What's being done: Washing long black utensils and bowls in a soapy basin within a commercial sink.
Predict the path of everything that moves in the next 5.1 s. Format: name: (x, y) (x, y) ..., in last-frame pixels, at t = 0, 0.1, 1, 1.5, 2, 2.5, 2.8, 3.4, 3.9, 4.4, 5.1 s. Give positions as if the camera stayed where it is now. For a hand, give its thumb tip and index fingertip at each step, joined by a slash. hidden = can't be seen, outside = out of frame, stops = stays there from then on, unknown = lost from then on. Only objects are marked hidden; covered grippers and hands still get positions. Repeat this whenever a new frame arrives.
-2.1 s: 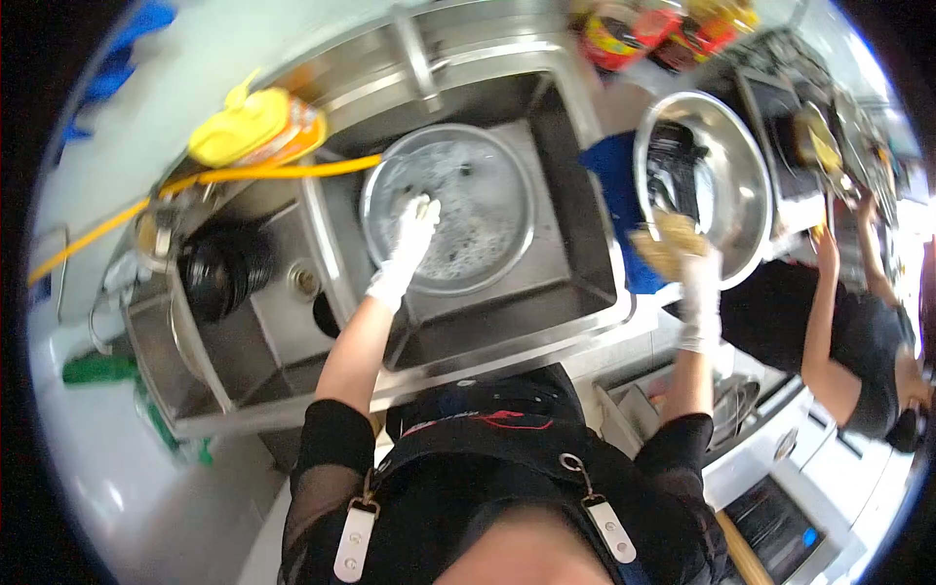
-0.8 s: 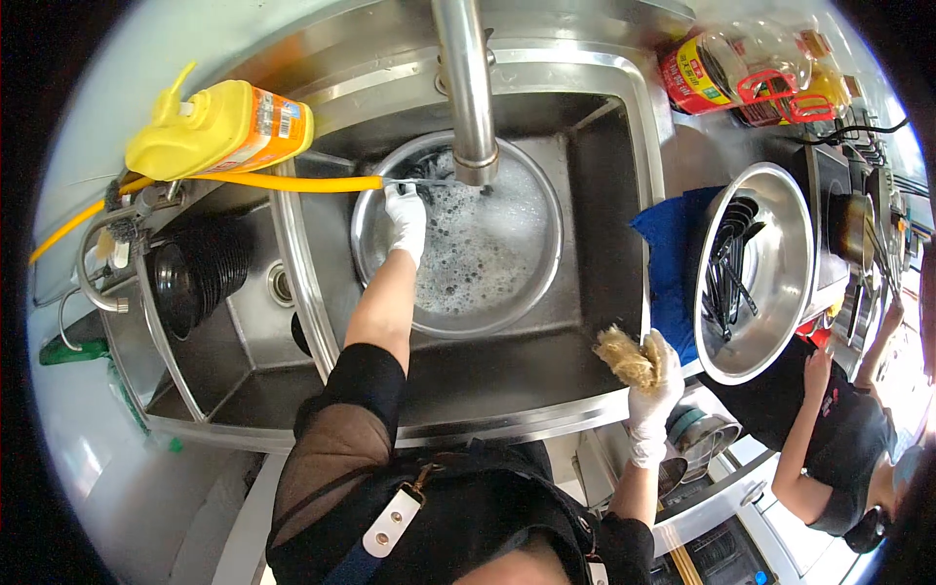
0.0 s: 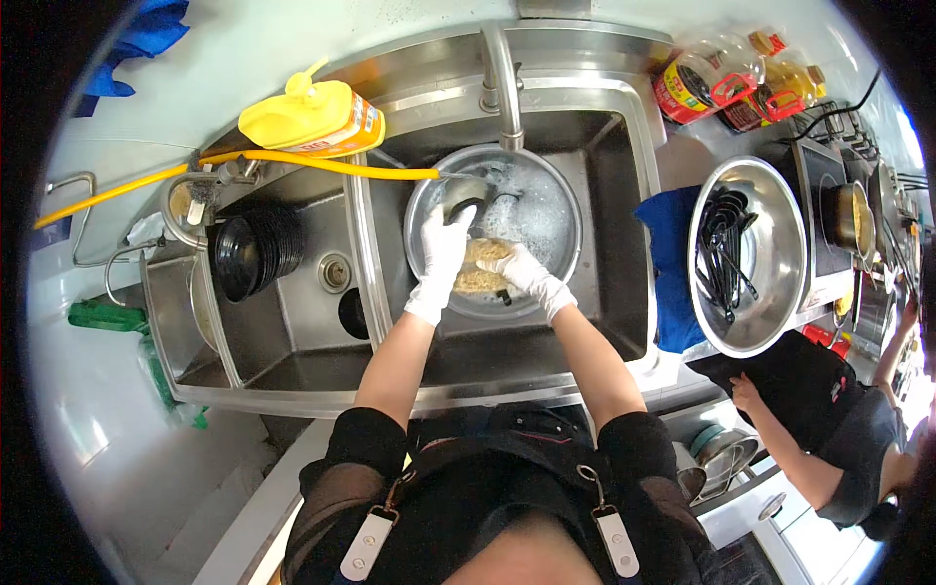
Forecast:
tan loofah scrubber: (481, 266) (480, 269) (501, 237) (505, 249) (519, 262) (559, 223) (516, 259) (512, 292) (524, 259) (526, 251) (566, 230)
pair of long black spoons: (477, 237) (489, 248) (497, 303) (485, 285) (492, 296) (494, 273) (512, 299) (513, 321) (517, 306) (514, 292) (494, 274)
left hand: (473, 211)/(457, 204) (484, 220)/(473, 219) (507, 274)/(513, 274) (491, 287)/(495, 295) (494, 305)/(500, 315) (493, 288)/(500, 300) (498, 294)/(487, 301) (489, 309)/(478, 312) (498, 308)/(486, 317) (516, 296)/(516, 302) (494, 283)/(502, 305)
right hand: (479, 260)/(481, 241) (480, 265)/(477, 252) (504, 244)/(509, 236) (497, 254)/(499, 246) (513, 263)/(515, 248) (551, 231)/(556, 214) (530, 256)/(523, 237) (523, 279)/(516, 276) (524, 260)/(524, 242) (527, 256)/(535, 241) (554, 239)/(556, 228)

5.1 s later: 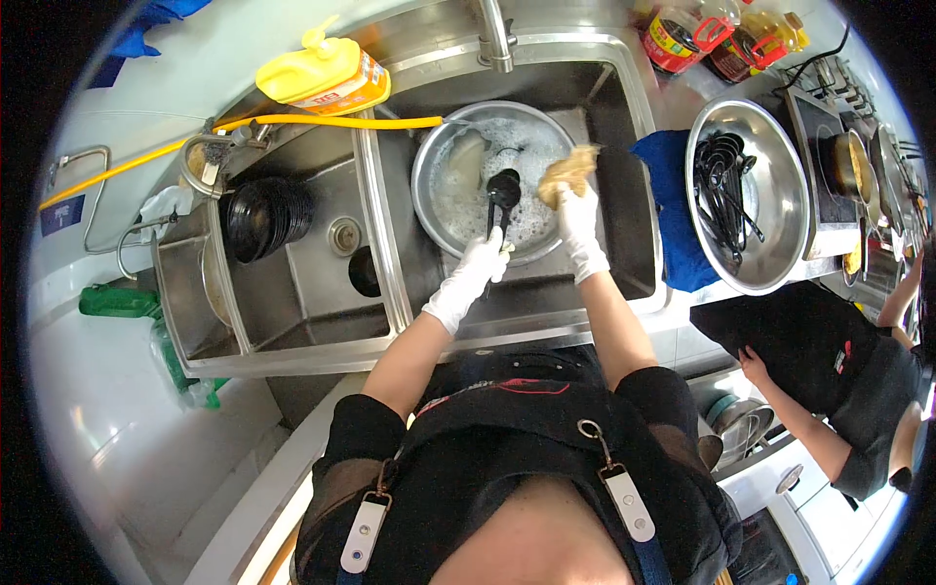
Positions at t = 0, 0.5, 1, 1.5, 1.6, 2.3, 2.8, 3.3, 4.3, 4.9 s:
tan loofah scrubber: (567, 173) (522, 177) (521, 217) (546, 232) (568, 233) (769, 238) (704, 238) (611, 256) (571, 273) (552, 270)
pair of long black spoons: (499, 209) (515, 232) (521, 228) (544, 206) (556, 194) (739, 189) stops
left hand: (499, 225)/(509, 247) (510, 236)/(513, 263) (523, 254)/(518, 264) (541, 166)/(539, 167) (560, 152)/(558, 153) (487, 173)/(478, 175) (491, 182)/(479, 173) (485, 174)/(484, 178) (484, 138)/(485, 142) (506, 149)/(497, 130)
right hand: (556, 181)/(558, 171) (518, 188)/(516, 183) (519, 223)/(514, 218) (542, 236)/(538, 224) (561, 239)/(553, 226) (769, 239)/(786, 228) (699, 237)/(722, 217) (621, 259)/(628, 230) (580, 278)/(587, 253) (564, 275)/(569, 249)

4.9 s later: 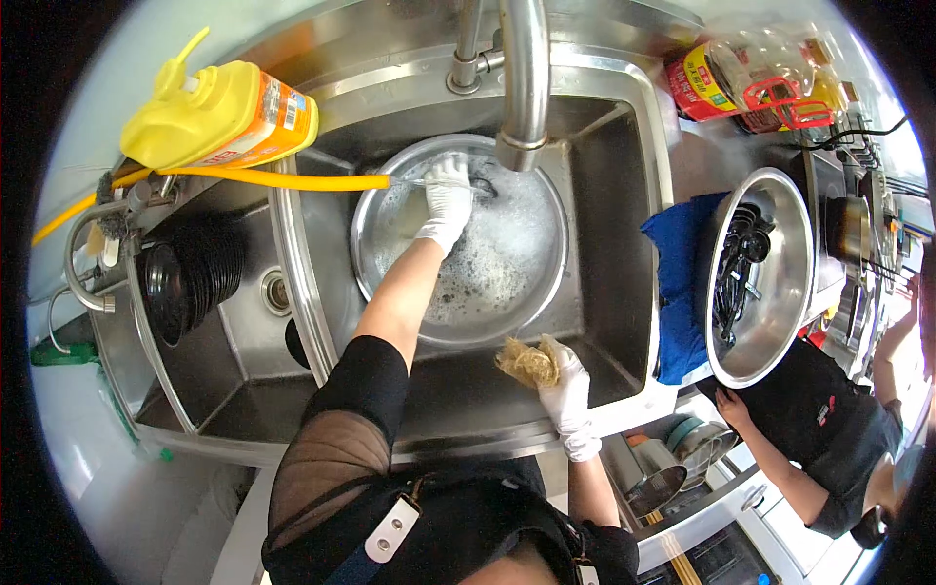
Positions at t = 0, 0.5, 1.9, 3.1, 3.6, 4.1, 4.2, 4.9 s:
tan loofah scrubber: (526, 361) (525, 361) (540, 328) (572, 245) (485, 250) (425, 259) (422, 250) (447, 270)
bunch of long black spoons: hidden hidden (503, 214) (453, 243) (440, 246) (429, 310) (420, 307) (438, 308)
left hand: (468, 187)/(459, 164) (496, 197)/(496, 189) (506, 228)/(514, 221) (435, 247)/(436, 238) (444, 262)/(450, 259) (424, 302)/(428, 298) (418, 310)/(414, 308) unknown
right hand: (540, 367)/(547, 338) (540, 366)/(548, 338) (541, 330)/(549, 314) (546, 255)/(548, 243) (499, 244)/(500, 219) (417, 272)/(407, 257) (414, 265)/(406, 256) (432, 289)/(435, 265)

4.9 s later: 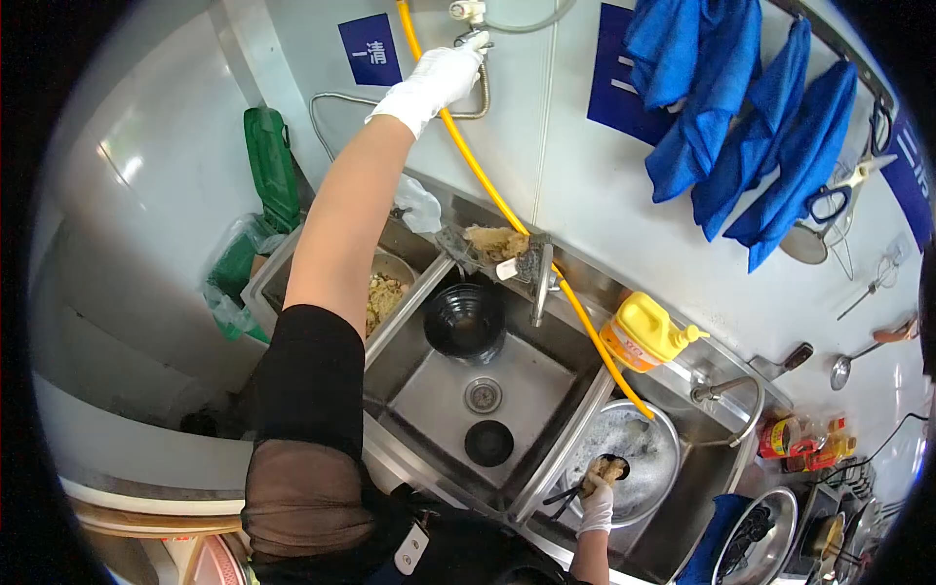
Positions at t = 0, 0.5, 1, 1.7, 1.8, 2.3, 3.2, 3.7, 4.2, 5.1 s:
tan loofah scrubber: (604, 471) (602, 465) (596, 478) (612, 460) (614, 463) (609, 477) (638, 470) (636, 484) (619, 494) (688, 496)
bunch of long black spoons: (581, 487) (579, 487) (575, 495) (582, 477) (586, 482) (597, 462) (613, 485) (609, 484) (611, 491) (631, 483)
left hand: (472, 70)/(477, 56) (434, 26)/(427, 24) (428, 14)/(425, 16) (569, 467)/(576, 451) (586, 481)/(582, 468) (588, 473)/(589, 476) (606, 497)/(608, 502) (596, 493)/(588, 492) (603, 490)/(597, 489) (618, 497)/(610, 509)
right hand: (589, 475)/(597, 465) (588, 471)/(596, 456) (584, 482)/(593, 469) (601, 459)/(605, 453) (602, 463)/(608, 454) (612, 484)/(635, 476) (630, 467)/(630, 465) (627, 486)/(632, 485) (618, 492)/(620, 493) (689, 491)/(687, 483)

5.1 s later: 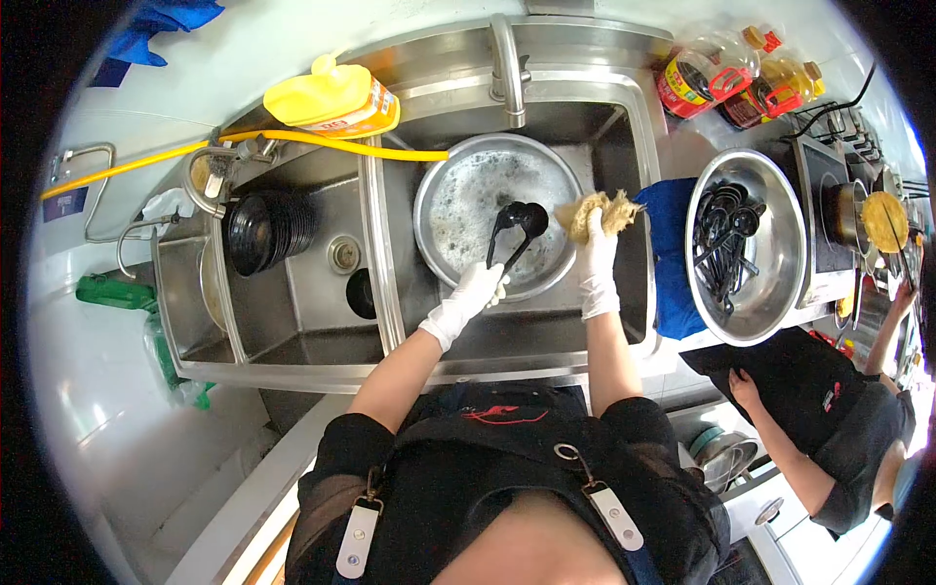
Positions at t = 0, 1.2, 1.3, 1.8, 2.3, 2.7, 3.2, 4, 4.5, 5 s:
tan loofah scrubber: (597, 215) (513, 249) (519, 235) (551, 245) (527, 250) (517, 276) (529, 291) (740, 277) (756, 297) (542, 250)
bunch of long black spoons: (510, 238) (500, 259) (507, 250) (515, 232) (528, 262) (515, 220) (530, 230) (726, 217) (726, 217) hidden
left hand: (503, 264)/(509, 282) (503, 261)/(485, 276) (505, 259)/(492, 278) (514, 261)/(513, 285) (506, 224)/(521, 197) (508, 193)/(519, 188) (525, 194)/(527, 190) (486, 213)/(476, 219) (515, 221)/(506, 219) (508, 230)/(493, 233)
right hand: (589, 209)/(586, 199) (529, 234)/(528, 230) (531, 222)/(529, 214) (542, 240)/(537, 237) (518, 255)/(512, 247) (511, 270)/(504, 259) (523, 292)/(515, 281) (740, 275)/(755, 271) (753, 285)/(784, 277) (537, 249)/(541, 243)

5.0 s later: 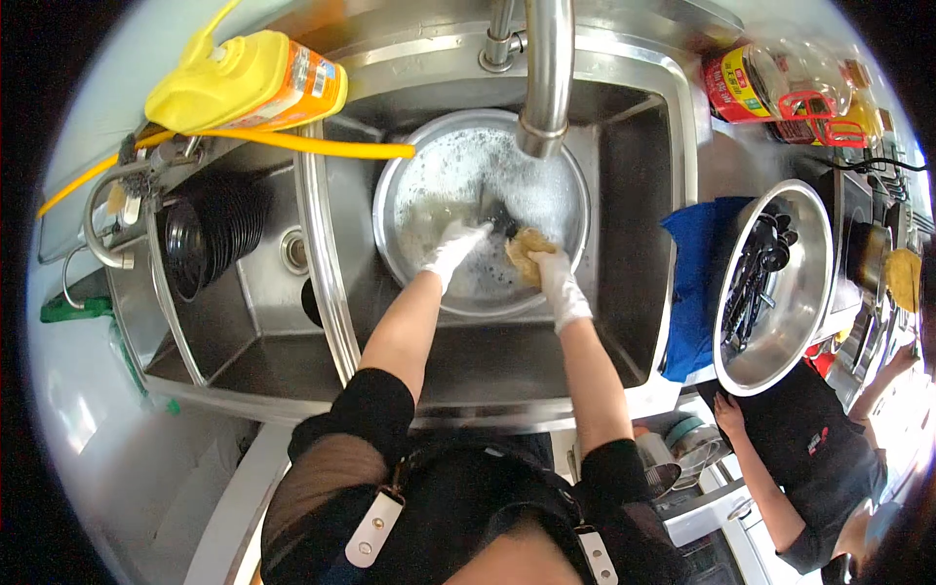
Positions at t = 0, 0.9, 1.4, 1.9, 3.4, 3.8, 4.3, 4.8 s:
tan loofah scrubber: (529, 252) (485, 228) (500, 228) (514, 229) (546, 218) (539, 255) (514, 277) (561, 245)
bundle of black chopsticks: hidden (471, 206) (448, 238) hidden hidden hidden hidden hidden
long black spoon: hidden hidden hidden (463, 158) (508, 258) (508, 266) (496, 281) (520, 269)
left hand: (490, 225)/(471, 225) (470, 245)/(470, 229) (460, 175)/(457, 177) (449, 151)/(451, 132) (512, 253)/(517, 253) (489, 294)/(485, 287) (492, 292)/(485, 293) (507, 285)/(508, 299)
right hand: (524, 250)/(528, 242) (481, 228)/(493, 207) (448, 228)/(459, 212) (523, 226)/(535, 207) (536, 217)/(540, 204) (524, 256)/(537, 250) (525, 273)/(524, 262) (536, 249)/(538, 235)

